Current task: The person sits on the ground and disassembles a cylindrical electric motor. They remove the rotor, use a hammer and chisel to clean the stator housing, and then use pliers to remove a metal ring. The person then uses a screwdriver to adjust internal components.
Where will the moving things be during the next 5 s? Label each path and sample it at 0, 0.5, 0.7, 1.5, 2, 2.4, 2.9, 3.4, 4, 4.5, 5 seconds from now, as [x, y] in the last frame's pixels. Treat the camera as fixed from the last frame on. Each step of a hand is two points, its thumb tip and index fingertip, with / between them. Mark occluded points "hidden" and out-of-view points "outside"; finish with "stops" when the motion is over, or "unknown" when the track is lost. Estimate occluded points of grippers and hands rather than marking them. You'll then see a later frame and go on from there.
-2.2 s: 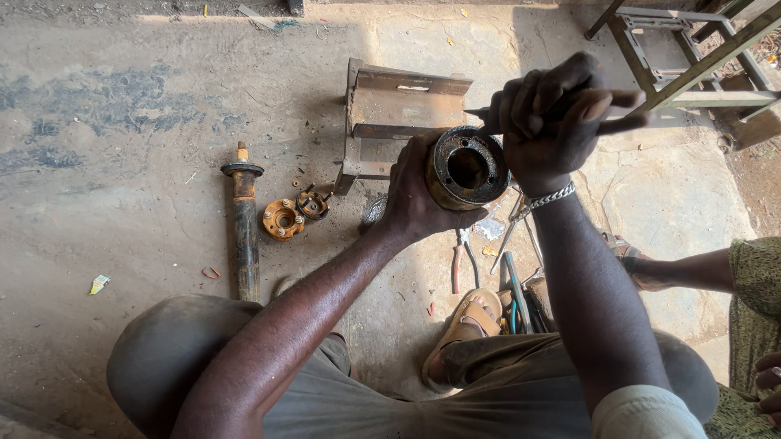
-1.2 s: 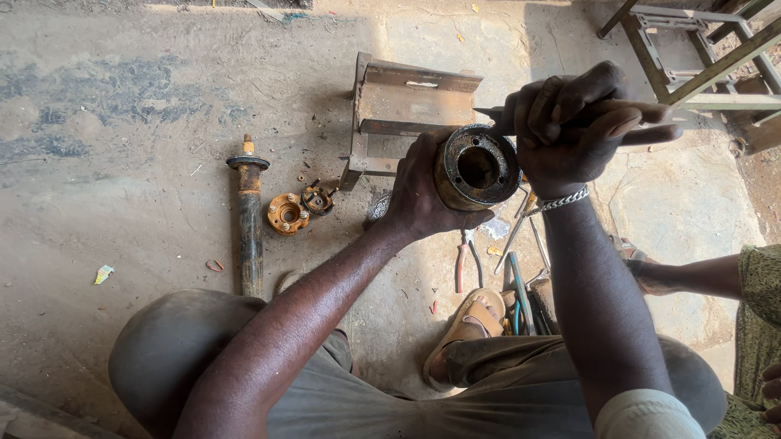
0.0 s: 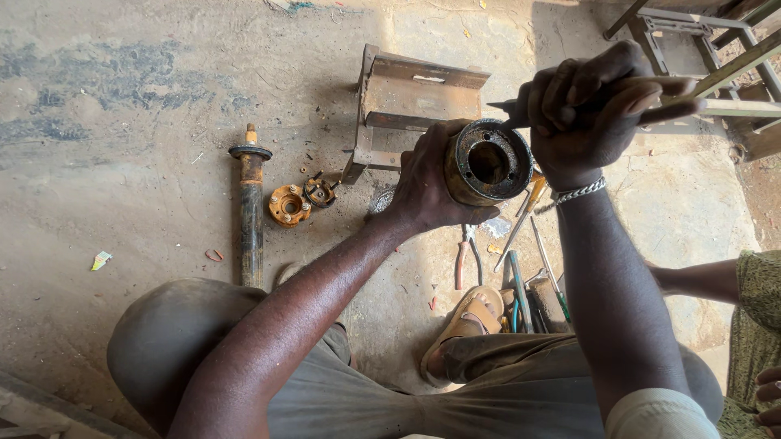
long-nose circlip pliers: [580, 107] [589, 125] [580, 111] [621, 75] [579, 96] [565, 65] [603, 65] [575, 96] [562, 75] [619, 66] [567, 98]
right hand: [667, 99]/[593, 96] [659, 137]/[590, 117] [641, 110]/[579, 97] [696, 27]/[615, 60] [615, 56]/[562, 82] [606, 9]/[555, 51] [688, 11]/[601, 55] [634, 67]/[570, 88] [613, 19]/[560, 60] [733, 11]/[625, 56] [616, 90]/[555, 85]

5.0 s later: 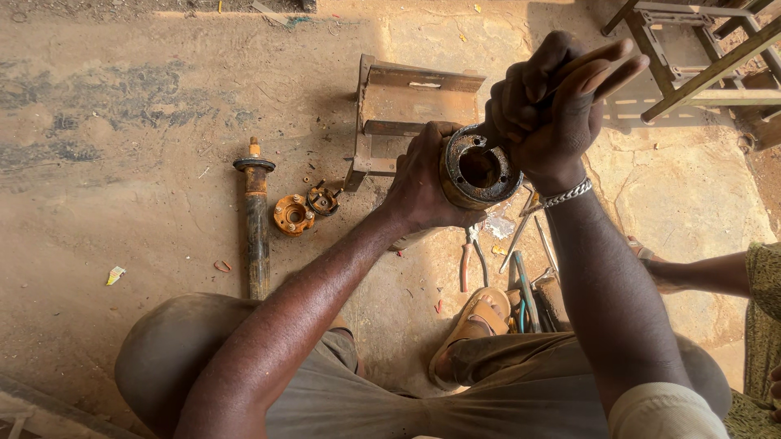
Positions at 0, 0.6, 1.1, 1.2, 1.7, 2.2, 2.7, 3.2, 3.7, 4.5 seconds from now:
long-nose circlip pliers: [552, 100] [532, 78] [588, 31] [592, 53] [564, 104] [554, 121] [550, 131] [564, 120] [557, 117] [526, 59]
right hand: [598, 90]/[540, 87] [577, 3]/[530, 55] outside/[570, 11] outside/[570, 41] [604, 76]/[540, 94] [600, 103]/[537, 105] [594, 125]/[528, 120] [606, 117]/[538, 115] [595, 104]/[534, 108] outside/[493, 34]

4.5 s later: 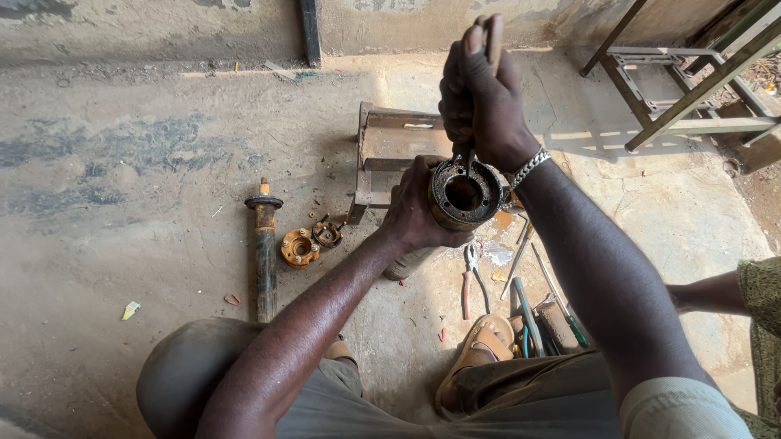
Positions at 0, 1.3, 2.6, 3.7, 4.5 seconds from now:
cylindrical motor housing: [459, 205] [452, 214] [450, 206] [437, 213] [435, 215]
long-nose circlip pliers: [476, 104] [511, 309] stops
green-handled screwdriver: [550, 280] [546, 272] [635, 119] [534, 236] [520, 237]
left hand: [472, 235]/[444, 164] [494, 244]/[437, 149] [485, 220]/[461, 144] [473, 229]/[454, 139] [468, 233]/[448, 136]
right hand: [478, 40]/[467, 84] [536, 276]/[551, 268] [620, 121]/[602, 124] [574, 304]/[559, 253] [580, 305]/[560, 263]

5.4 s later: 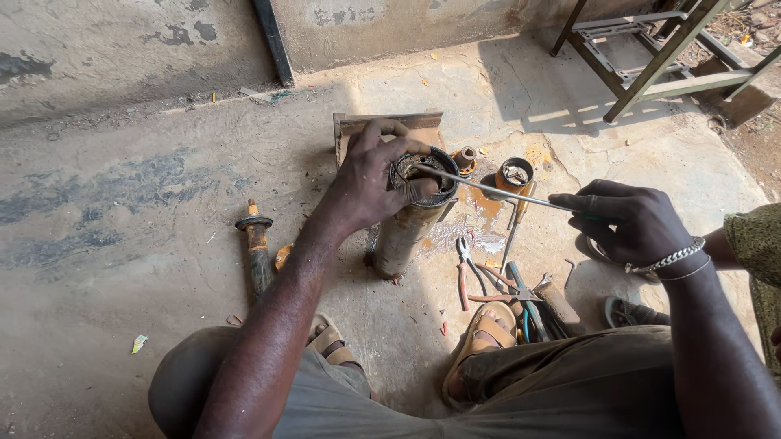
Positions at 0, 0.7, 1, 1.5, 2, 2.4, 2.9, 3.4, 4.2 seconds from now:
thin metal snap ring: [412, 159] [376, 138] [387, 234] [427, 320] [458, 305] [308, 274] stops
teal steel chisel: [526, 299] [526, 299] [526, 299] [526, 299] [526, 299] [526, 299] [526, 299] [510, 273] [522, 180]
left hand: [429, 189]/[420, 149] [358, 126]/[355, 120] [379, 209]/[382, 199] [393, 295]/[386, 286] [346, 232]/[329, 197] [335, 212]/[312, 176] [345, 203]/[341, 181] [389, 206]/[377, 159] [496, 252]/[477, 174]
right hand: [578, 231]/[558, 203] [539, 298]/[541, 304] [501, 260]/[500, 269] [440, 300]/[441, 305] [456, 296]/[460, 298] [346, 279]/[344, 282] [509, 269]/[507, 265] [504, 279]/[521, 278] [542, 163]/[539, 162]

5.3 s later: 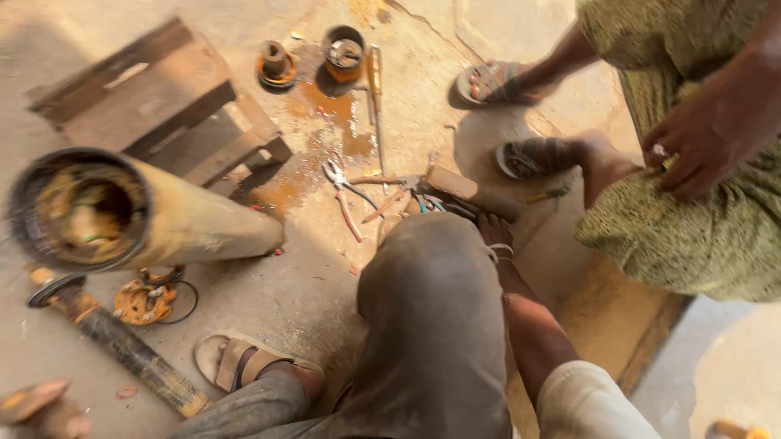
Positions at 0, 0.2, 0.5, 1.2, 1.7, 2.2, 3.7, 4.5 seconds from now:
teal steel chisel: [66, 377] [81, 373] hidden hidden hidden hidden [146, 297] [240, 230]
club hammer: hidden hidden hidden [522, 204] [534, 164] [418, 172] [404, 226] [403, 221]
round motor end plate: [88, 212] [88, 212] [88, 212] [88, 212] [88, 212] [88, 212] [88, 212] [143, 158]
left hand: [111, 380]/[108, 346] [146, 369]/[127, 334] [254, 396]/[219, 347] [385, 233]/[325, 207] [364, 194]/[314, 184] [303, 167]/[289, 185] [314, 150]/[304, 178] [319, 175]/[310, 188]
right hand: [472, 227]/[477, 214] [477, 191]/[481, 181] [486, 159]/[491, 150] [663, 105]/[627, 120] [516, 218]/[498, 171] [459, 229]/[434, 138] [432, 261]/[373, 160] [372, 187]/[359, 160]

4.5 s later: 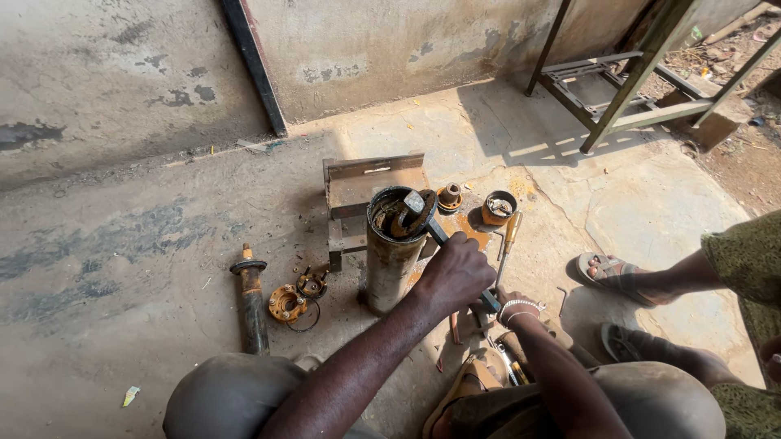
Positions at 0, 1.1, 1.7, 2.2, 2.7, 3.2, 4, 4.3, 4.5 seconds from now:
teal steel chisel: [461, 266] [457, 252] [502, 288] [498, 297] [501, 328] stops
club hammer: [510, 344] [499, 332] stops
round motor end plate: [415, 213] [423, 206] [286, 303] [292, 306] [282, 299] stops
teal-handled cutting pliers: [534, 346] [534, 346] [534, 346] [534, 346] [534, 346] [525, 320] [416, 250] [438, 199] [419, 169]
left hand: [475, 273]/[466, 278] [408, 250]/[443, 187] [286, 323]/[278, 285] [287, 324]/[281, 288] [306, 282]/[281, 259] [288, 182]/[280, 174] [346, 166]/[384, 182] [330, 163]/[379, 165] [360, 161]/[372, 170]
right hand: [495, 305]/[491, 282] [475, 259]/[475, 281] [506, 305]/[517, 320] [536, 358]/[546, 349] [545, 331]/[561, 336] [528, 312]/[540, 318] [453, 232]/[444, 220] [477, 206]/[476, 191] [488, 185]/[519, 142]

